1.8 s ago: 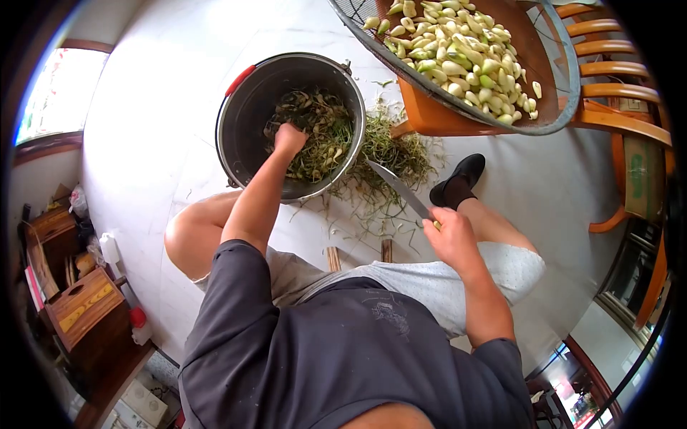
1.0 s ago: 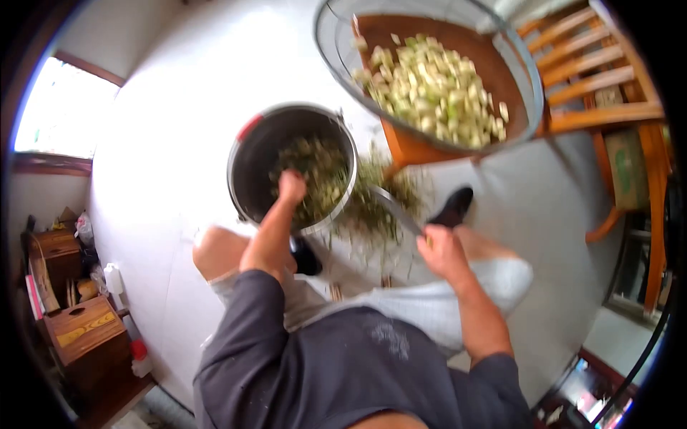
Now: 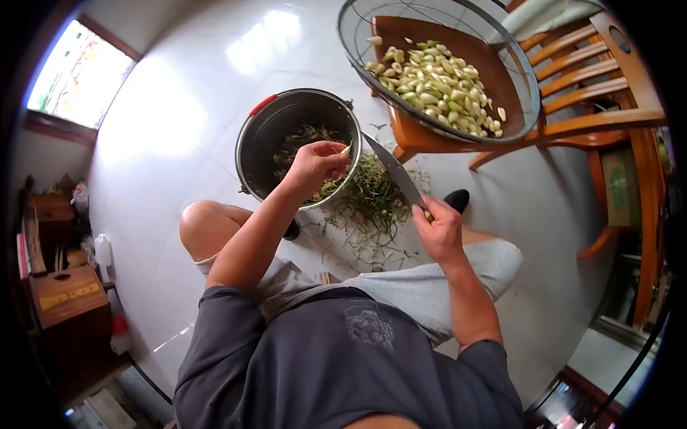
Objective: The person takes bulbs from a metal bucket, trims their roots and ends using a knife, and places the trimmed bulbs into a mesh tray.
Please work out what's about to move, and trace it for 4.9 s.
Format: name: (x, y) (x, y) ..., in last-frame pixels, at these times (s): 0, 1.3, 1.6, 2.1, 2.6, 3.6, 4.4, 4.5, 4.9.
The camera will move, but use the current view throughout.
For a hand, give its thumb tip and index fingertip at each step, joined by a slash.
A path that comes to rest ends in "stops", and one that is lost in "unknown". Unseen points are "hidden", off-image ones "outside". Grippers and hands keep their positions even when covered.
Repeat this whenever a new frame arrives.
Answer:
kitchen knife: (400, 178) (412, 184) (411, 183) (397, 190) (389, 195) (412, 194) (393, 200) stops
small pale bulb: (345, 151) (374, 176) (374, 175) (377, 178) (387, 166) (414, 134) hidden hidden hidden
left hand: (347, 156)/(347, 151) (371, 176)/(375, 172) (372, 174)/(373, 171) (370, 176)/(372, 176) (371, 181)/(373, 179) (407, 132)/(404, 134) (320, 157)/(317, 158) (320, 159)/(316, 158) (315, 158)/(311, 157)
right hand: (419, 207)/(416, 194) (427, 211)/(427, 201) (426, 213)/(425, 200) (419, 216)/(417, 204) (414, 223)/(413, 205) (428, 220)/(428, 216) (411, 222)/(413, 219) stops

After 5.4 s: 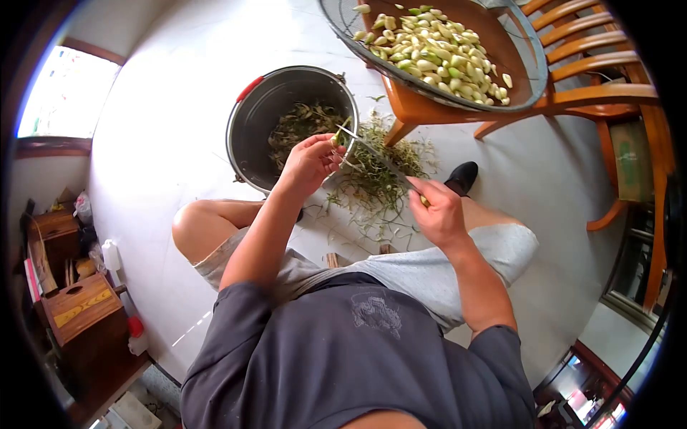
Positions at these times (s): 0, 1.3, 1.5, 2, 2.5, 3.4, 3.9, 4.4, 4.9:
kitchen knife: (385, 163) (417, 157) (405, 164) (395, 171) (414, 176) (390, 180) (386, 180) (389, 178) (383, 170)
small pale green bulb: (334, 140) (360, 152) (368, 155) (377, 161) (376, 133) hidden hidden hidden hidden
green-tipped bulb: hidden hidden hidden hidden hidden hidden hidden (288, 121) (317, 142)
left hand: (331, 142)/(336, 138) (355, 151)/(356, 150) (363, 155)/(361, 155) (373, 160)/(369, 160) (372, 134)/(373, 135) (304, 118)/(306, 109) (307, 122)/(307, 113) (296, 125)/(288, 119) (320, 150)/(319, 141)
right hand: (413, 195)/(410, 181) (434, 191)/(432, 179) (426, 195)/(424, 182) (421, 200)/(417, 189) (432, 203)/(434, 205) (413, 201)/(412, 198) (410, 200)/(409, 195) (414, 204)/(413, 195) (411, 198)/(408, 187)

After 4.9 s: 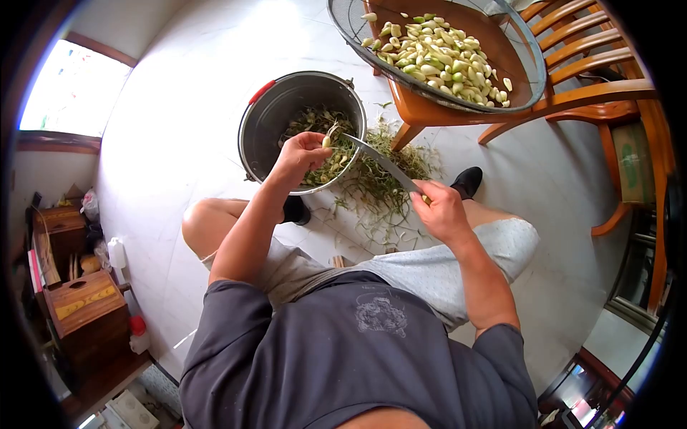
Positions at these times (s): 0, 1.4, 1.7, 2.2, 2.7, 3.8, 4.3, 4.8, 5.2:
kitchen knife: (390, 167) (424, 174) (423, 164) (407, 168) (419, 184) (417, 183) (402, 180) (400, 170) (392, 161)
green-tipped bulb: (326, 142) (379, 169) (380, 163) (377, 155) (379, 149) hidden hidden hidden hidden
small pale bulb: hidden hidden hidden hidden hidden hidden hidden (310, 122) (355, 151)
left hand: (330, 149)/(328, 141) (381, 174)/(381, 167) (382, 165)/(382, 158) (375, 159)/(368, 155) (380, 151)/(374, 148) (360, 160)/(359, 165) (308, 132)/(305, 133) (313, 124)/(309, 123) (356, 151)/(355, 150)
right hand: (416, 194)/(413, 184) (445, 203)/(445, 199) (441, 195)/(440, 190) (426, 197)/(424, 186) (436, 208)/(437, 211) (433, 206)/(438, 206) (421, 197)/(424, 194) (420, 195)/(421, 191) (418, 190)/(414, 176)

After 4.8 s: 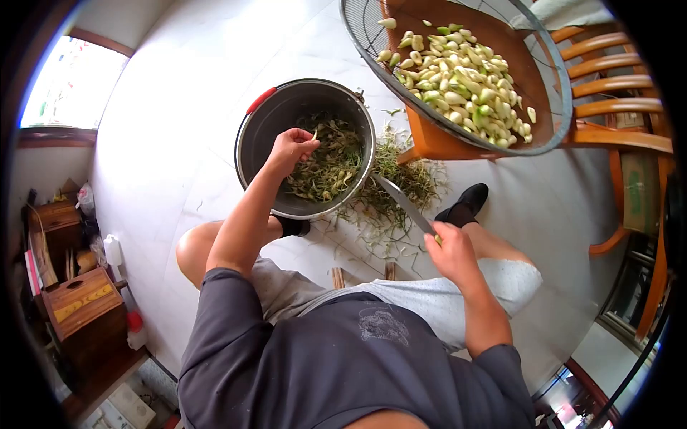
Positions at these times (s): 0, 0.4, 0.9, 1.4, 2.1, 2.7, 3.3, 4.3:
kitchen knife: (410, 207) (405, 204) (404, 217) (432, 207) (431, 205) (417, 208) (432, 212) (441, 204)
small pale bulb: (313, 139) (364, 188) (376, 189) (388, 191) (385, 187) (396, 195) (396, 197) hidden
left hand: (317, 142)/(312, 140) (366, 189)/(364, 186) (384, 203)/(381, 201) (381, 189)/(389, 189) (380, 185)/(382, 181) (388, 194)/(388, 192) (392, 197)/(390, 193) (383, 215)/(373, 216)
right hand: (430, 237)/(430, 230) (428, 236)/(426, 221) (431, 247)/(427, 232) (446, 241)/(449, 236) (446, 241)/(446, 224) (437, 243)/(435, 228) (445, 243)/(446, 239) (450, 233)/(451, 230)

